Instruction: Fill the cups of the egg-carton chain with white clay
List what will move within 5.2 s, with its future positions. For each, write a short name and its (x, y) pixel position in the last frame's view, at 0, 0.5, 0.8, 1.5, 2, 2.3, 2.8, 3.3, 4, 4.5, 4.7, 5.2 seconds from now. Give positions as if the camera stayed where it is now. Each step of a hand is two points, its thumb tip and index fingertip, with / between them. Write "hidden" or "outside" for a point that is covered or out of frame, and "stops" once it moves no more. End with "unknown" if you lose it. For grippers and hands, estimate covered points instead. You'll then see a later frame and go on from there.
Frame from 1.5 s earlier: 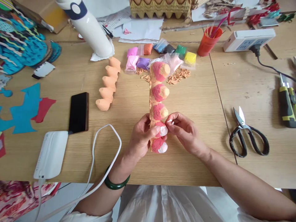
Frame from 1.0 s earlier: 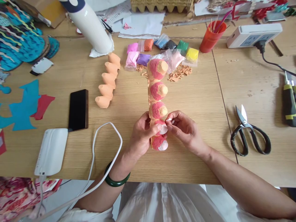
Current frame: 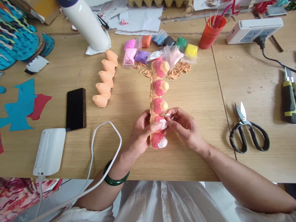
pink-and-orange egg-carton chain: (159, 105) (156, 104) (147, 101) (147, 102) (149, 102) (149, 102) (152, 104) (153, 106) (155, 103) (157, 103) stops
small piece of white clay: (167, 115) (168, 113) (164, 116) (164, 118) (164, 118) (164, 120) (165, 119) (164, 122) (167, 121) (168, 121) (168, 122) (169, 123)
left hand: (164, 121)/(159, 115) (159, 117)/(157, 113) (157, 113)/(151, 109) (158, 115)/(151, 110) (159, 116)/(152, 111) (158, 116)/(152, 111) (152, 117)/(152, 115) (160, 117)/(156, 117) (164, 121)/(158, 116) (157, 118)/(157, 116) (157, 118)/(157, 116) (161, 121)/(159, 117)
right hand: (165, 119)/(167, 117) (167, 117)/(167, 115) (166, 120)/(161, 120) (165, 120)/(164, 122) (166, 120)/(164, 123) (166, 121)/(165, 123) (162, 118)/(167, 121) (160, 123)/(165, 123) (163, 122)/(167, 120) (163, 123)/(167, 121) (162, 125)/(166, 123) (161, 127)/(166, 125)

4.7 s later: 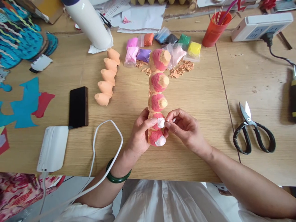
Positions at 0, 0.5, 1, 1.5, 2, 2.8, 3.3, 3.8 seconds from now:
pink-and-orange egg-carton chain: (158, 102) (158, 103) (155, 102) (155, 106) (154, 107) (151, 107) (150, 109) (153, 111)
small piece of white clay: (170, 121) (170, 122) (172, 121) (166, 123) (164, 125) hidden hidden hidden
left hand: (159, 117)/(158, 115) (163, 120)/(161, 115) (160, 120)/(161, 114) (157, 123)/(161, 112) (158, 122)/(160, 116) (163, 120)/(158, 121) (163, 123)/(159, 122) (160, 127)/(158, 120)
right hand: (164, 124)/(168, 122) (163, 126)/(168, 125) (166, 124)/(169, 123) (167, 124)/(167, 125) (164, 126)/(166, 130) (167, 121)/(164, 121) (162, 123)/(166, 127) (160, 131)/(166, 133)

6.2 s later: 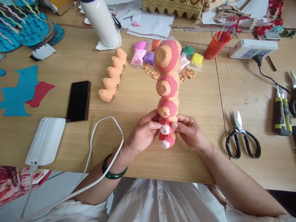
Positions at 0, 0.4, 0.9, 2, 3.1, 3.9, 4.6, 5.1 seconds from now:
left hand: (162, 124)/(168, 116) (163, 124)/(166, 119) (164, 120)/(166, 120) (165, 121)/(171, 112) (171, 127)/(173, 110) (170, 125)/(172, 110) (170, 126)/(171, 115) (164, 117)/(170, 113)
right hand: (170, 123)/(168, 125) (169, 126)/(166, 127) (169, 125)/(166, 127) (171, 118)/(170, 123) (174, 118)/(170, 123) (173, 118)/(170, 124) (169, 122)/(168, 125) (173, 119)/(170, 123)

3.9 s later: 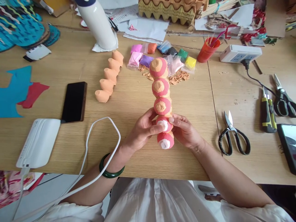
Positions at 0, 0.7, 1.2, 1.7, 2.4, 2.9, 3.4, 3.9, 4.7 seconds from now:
pink-and-orange egg-carton chain: (162, 106) (160, 107) (161, 107) (164, 105) (164, 104) (164, 105) (164, 106) (164, 109) (157, 113)
left hand: (165, 124)/(167, 110) (165, 124)/(166, 115) (159, 116)/(165, 112) (166, 124)/(166, 109) (167, 127)/(158, 98) (165, 122)/(160, 97) (166, 126)/(160, 98) (162, 125)/(166, 114) (164, 127)/(168, 106)
right hand: (168, 117)/(165, 123) (164, 121)/(163, 124) (168, 118)/(165, 122) (170, 113)/(165, 119) (170, 113)/(163, 118) (169, 114)/(163, 120) (168, 117)/(165, 122) (167, 122)/(167, 124) (164, 124)/(167, 128)

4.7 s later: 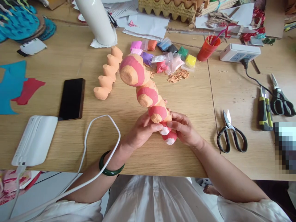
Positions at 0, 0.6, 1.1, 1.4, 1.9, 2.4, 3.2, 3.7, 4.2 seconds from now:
pink-and-orange egg-carton chain: (157, 110) (154, 110) (162, 104) (162, 104) (162, 105) (158, 107) (159, 106) (162, 104) (164, 103)
left hand: (165, 125)/(168, 103) (162, 124)/(163, 105) (161, 119)/(166, 108) (166, 120)/(167, 108) (165, 118)/(167, 110) (164, 121)/(164, 113) (164, 119)/(164, 104) (172, 126)/(160, 95) (167, 125)/(155, 93)
right hand: (164, 121)/(166, 125) (160, 119)/(162, 126) (171, 109)/(170, 116) (172, 111)/(172, 118) (170, 113)/(167, 117) (167, 117)/(166, 123) (163, 115)/(164, 123) (168, 111)/(165, 118) (171, 111)/(166, 116)

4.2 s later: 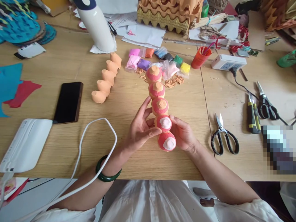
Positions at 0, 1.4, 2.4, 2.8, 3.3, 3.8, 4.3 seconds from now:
pink-and-orange egg-carton chain: (160, 107) (159, 115) stops
small piece of white clay: hidden hidden (168, 109) (170, 108) (169, 113) (168, 117) (166, 115)
left hand: (163, 128)/(152, 97) (159, 119)/(158, 109) (154, 117)/(157, 108) (157, 119)/(163, 111) (158, 113)/(165, 108) (167, 118)/(169, 115) (165, 116)/(169, 116)
right hand: (167, 115)/(162, 120) (164, 113)/(168, 122) (169, 109)/(168, 104) (171, 109)/(169, 107) (173, 105)/(170, 116) (167, 110)/(169, 127) (165, 111)/(168, 128)

